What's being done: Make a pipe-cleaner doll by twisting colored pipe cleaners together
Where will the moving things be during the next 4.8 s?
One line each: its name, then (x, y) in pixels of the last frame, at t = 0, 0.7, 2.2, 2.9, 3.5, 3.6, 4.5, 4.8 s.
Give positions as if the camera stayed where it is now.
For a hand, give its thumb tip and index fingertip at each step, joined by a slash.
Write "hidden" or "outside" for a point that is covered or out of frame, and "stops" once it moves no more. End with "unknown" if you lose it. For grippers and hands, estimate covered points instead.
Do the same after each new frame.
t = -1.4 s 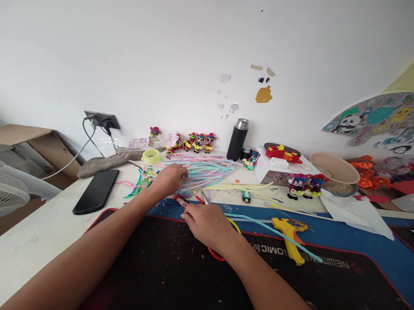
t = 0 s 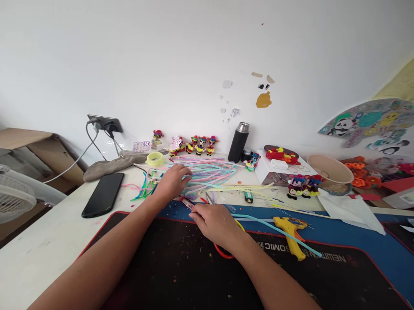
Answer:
left hand: (190, 177)/(192, 176) (191, 172)/(191, 173) (199, 177)/(193, 185) (186, 164)/(182, 174) (190, 166)/(194, 171) (197, 173)/(200, 178) (200, 172)/(202, 187) (194, 164)/(200, 179)
right hand: (193, 214)/(193, 216) (192, 214)/(193, 216) (225, 177)/(228, 187) (228, 176)/(232, 187) (225, 178)/(225, 183) (223, 179)/(226, 186) (217, 180)/(223, 197) (217, 181)/(224, 197)

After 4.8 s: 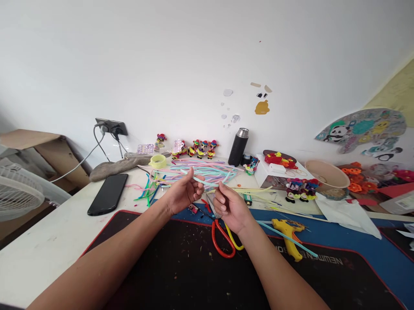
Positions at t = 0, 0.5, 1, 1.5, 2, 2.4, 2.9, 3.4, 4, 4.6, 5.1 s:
light blue pipe cleaner: (209, 185) (209, 189) (208, 192) (207, 194) (208, 189) (208, 186) (209, 191) (213, 184) (222, 183) (219, 186) (220, 187)
left hand: (195, 166)/(201, 180) (197, 167)/(204, 185) (200, 170)/(204, 189) (200, 170)/(203, 191) (197, 169)/(203, 187) (197, 168)/(201, 182) (202, 173)/(203, 188) (187, 162)/(190, 171) (181, 159)/(184, 163) (201, 178)/(204, 179) (206, 170)/(203, 174)
right hand: (218, 181)/(224, 197) (220, 179)/(224, 196) (218, 182)/(221, 196) (216, 183)/(219, 196) (217, 182)/(220, 196) (219, 181)/(222, 194) (221, 180)/(220, 190) (223, 179)/(226, 190) (226, 177)/(230, 192) (222, 179)/(220, 189) (220, 180)/(222, 192)

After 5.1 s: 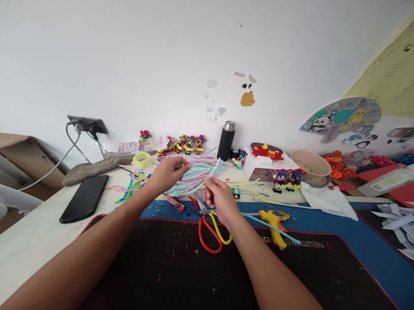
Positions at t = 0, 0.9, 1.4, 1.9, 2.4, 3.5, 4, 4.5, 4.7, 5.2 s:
light blue pipe cleaner: (204, 183) (200, 186) (201, 186) (197, 180) (195, 179) (198, 177) (200, 175) (198, 178) (194, 180) (170, 163)
lilac pipe cleaner: (192, 161) (197, 185) (197, 187) (193, 183) (193, 183) (195, 182) (192, 185) (190, 186) (194, 186) (190, 190)
left hand: (191, 167)/(188, 171) (199, 190)/(196, 196) (190, 184)/(187, 191) (178, 169)/(176, 182) (165, 159)/(159, 177) (172, 165)/(166, 182) (173, 168)/(175, 173) (188, 186)/(185, 193) (181, 179)/(178, 186) (171, 167)/(171, 175)
right hand: (204, 175)/(207, 188) (199, 179)/(199, 187) (203, 176)/(199, 183) (205, 174)/(209, 194) (208, 172)/(204, 183) (210, 171)/(207, 185) (210, 172)/(213, 187) (208, 173)/(209, 186) (210, 173)/(205, 181) (209, 174)/(203, 182)

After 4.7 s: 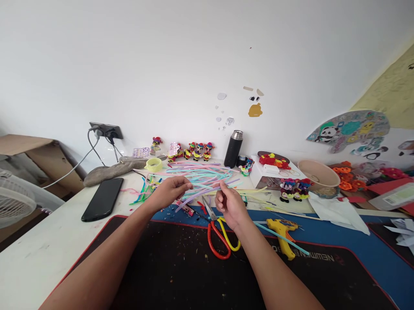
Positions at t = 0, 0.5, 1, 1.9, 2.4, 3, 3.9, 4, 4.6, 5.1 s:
light blue pipe cleaner: (204, 186) (183, 169) (213, 197) (214, 187) (214, 186) (215, 192) (217, 195) (216, 195) (213, 196) (213, 196)
lilac pipe cleaner: (204, 191) (202, 195) (200, 192) (191, 169) (191, 180) hidden hidden hidden hidden hidden
left hand: (193, 184)/(189, 191) (184, 173)/(184, 180) (200, 199)/(196, 208) (187, 179)/(193, 177) (187, 176)/(188, 181) (203, 198)/(205, 202) (193, 166)/(194, 163) (194, 166)/(195, 162) (195, 194)/(195, 185) (190, 177)/(194, 176)
right hand: (221, 179)/(215, 187) (220, 181)/(213, 188) (219, 181)/(213, 187) (213, 183)/(207, 191) (212, 183)/(206, 191) (214, 184)/(209, 192) (220, 178)/(215, 192) stops

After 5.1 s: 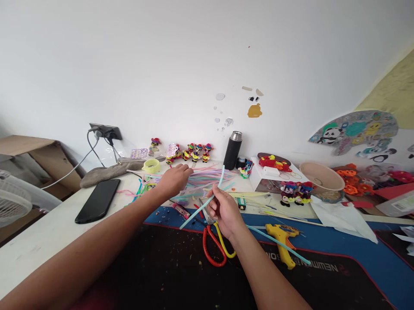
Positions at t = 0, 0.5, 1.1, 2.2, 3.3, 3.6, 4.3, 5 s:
left hand: (187, 179)/(192, 178) (189, 173)/(191, 173) (191, 167)/(190, 169) (186, 178)/(184, 179) (188, 182)/(183, 185) (184, 176)/(182, 178) (193, 190)/(196, 180) (193, 171)/(191, 172)
right hand: (213, 183)/(209, 196) (212, 184)/(208, 197) (214, 183)/(210, 196) (212, 184)/(208, 197) (210, 185)/(206, 198) (209, 185)/(205, 199) (205, 186)/(202, 201) (201, 190)/(199, 204)

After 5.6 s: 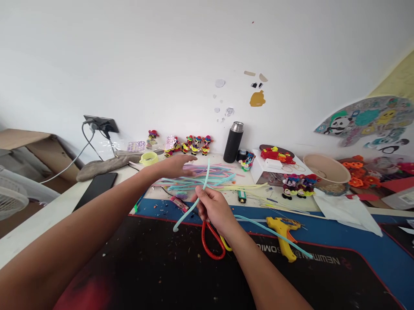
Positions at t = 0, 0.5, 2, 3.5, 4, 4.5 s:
light blue pipe cleaner: (200, 196) (198, 197) (209, 191) (206, 193) (202, 193) (201, 186)
left hand: (194, 174)/(197, 161) (190, 174)/(195, 172) (194, 181)/(196, 181) (185, 176)/(186, 180) (177, 172)/(177, 180) (175, 172)/(177, 178)
right hand: (196, 185)/(193, 201) (192, 188)/(188, 204) (206, 178)/(203, 192) (204, 180)/(201, 193) (205, 180)/(203, 190) (210, 177)/(204, 181)

